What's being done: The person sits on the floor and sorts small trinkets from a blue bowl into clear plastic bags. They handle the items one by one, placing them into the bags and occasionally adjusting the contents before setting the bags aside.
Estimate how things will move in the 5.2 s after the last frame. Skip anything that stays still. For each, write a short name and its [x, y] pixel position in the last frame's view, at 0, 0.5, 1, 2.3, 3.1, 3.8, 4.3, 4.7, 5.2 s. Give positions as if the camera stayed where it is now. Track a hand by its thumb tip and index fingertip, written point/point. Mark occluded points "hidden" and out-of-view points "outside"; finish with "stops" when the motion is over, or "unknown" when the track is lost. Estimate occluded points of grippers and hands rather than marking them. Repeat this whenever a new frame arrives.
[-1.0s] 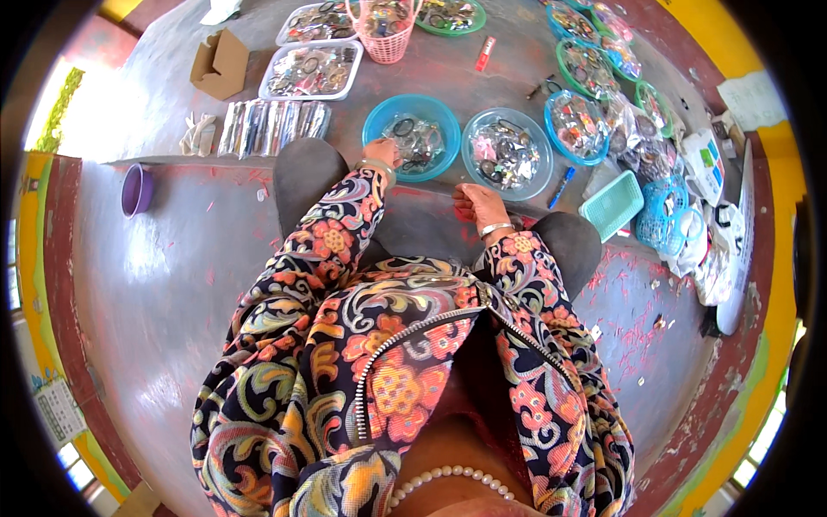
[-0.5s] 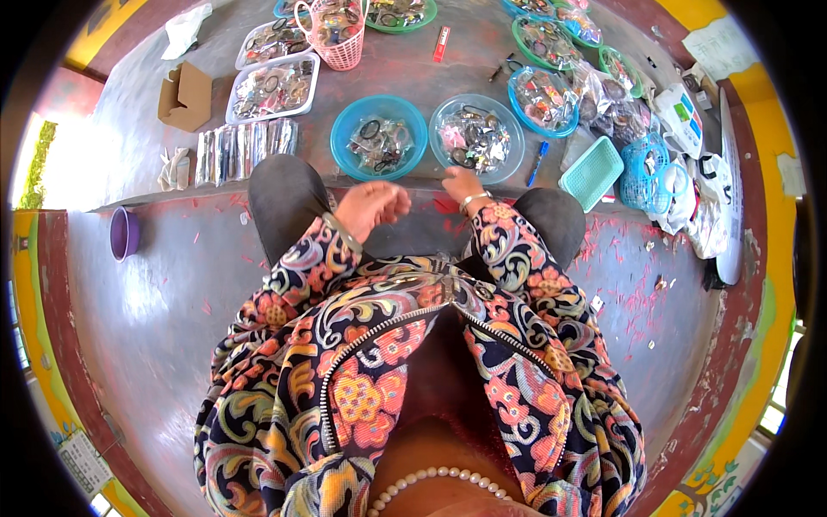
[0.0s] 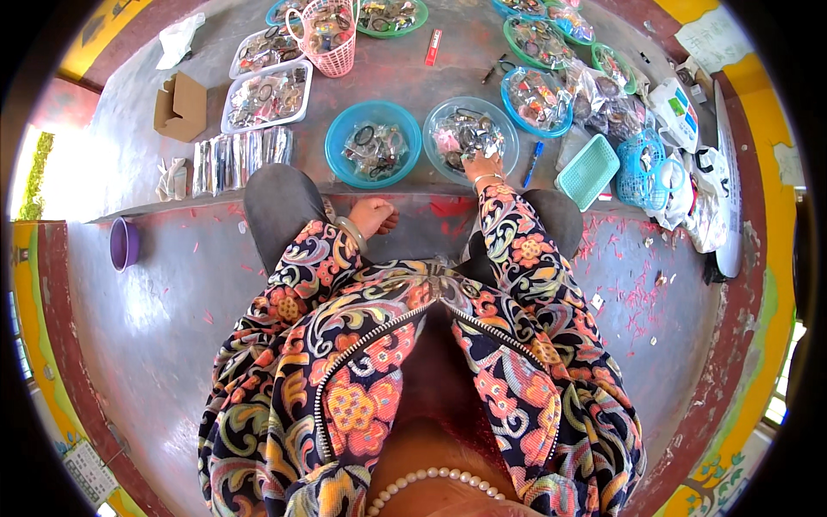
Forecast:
bagged black hair tie with flower charm: hidden [487, 147] [407, 160] [402, 207] stops
left hand: [391, 207]/[395, 214] [390, 206]/[394, 213] [387, 180]/[400, 190] [392, 190]/[403, 194] [393, 193]/[401, 188] [392, 184]/[402, 190] [393, 188]/[399, 190] [397, 198]/[396, 194] [393, 196]/[396, 195]
right hand: [465, 159]/[482, 152] [484, 152]/[492, 148] [455, 155]/[437, 152] [415, 186]/[412, 187] [410, 194]/[408, 193] [408, 200]/[405, 190] [416, 185]/[413, 184] [414, 187]/[413, 187] [411, 195]/[409, 192]

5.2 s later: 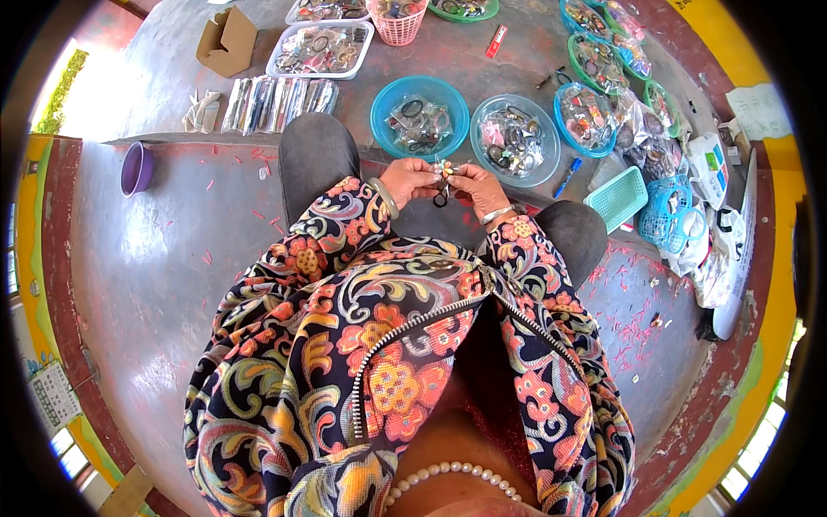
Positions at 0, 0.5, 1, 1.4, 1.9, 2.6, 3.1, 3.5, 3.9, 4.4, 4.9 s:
bagged black hair tie with flower charm: [442, 182] [442, 184] [437, 184] [436, 184] [443, 179] [438, 112] [435, 113] hidden hidden hidden hidden
small clear bag with trinket: hidden hidden hidden hidden hidden hidden hidden hidden hidden [503, 141] [444, 169]
left hand: [435, 173]/[437, 174] [438, 172]/[442, 173] [432, 162]/[435, 168] [430, 157]/[434, 166] [436, 176]/[439, 172] [432, 115]/[435, 115] [437, 128]/[439, 129] [432, 191]/[436, 195] [429, 186]/[431, 190] [428, 181]/[430, 182] [432, 177]/[443, 159]
right hand: [453, 177]/[451, 174] [456, 172]/[453, 170] [456, 168]/[450, 172] [454, 171]/[449, 176] [462, 167]/[457, 168] [476, 165]/[468, 165] [472, 169]/[465, 170] [506, 160]/[514, 156] [510, 166]/[518, 169] [514, 136]/[505, 134] [476, 166]/[454, 167]

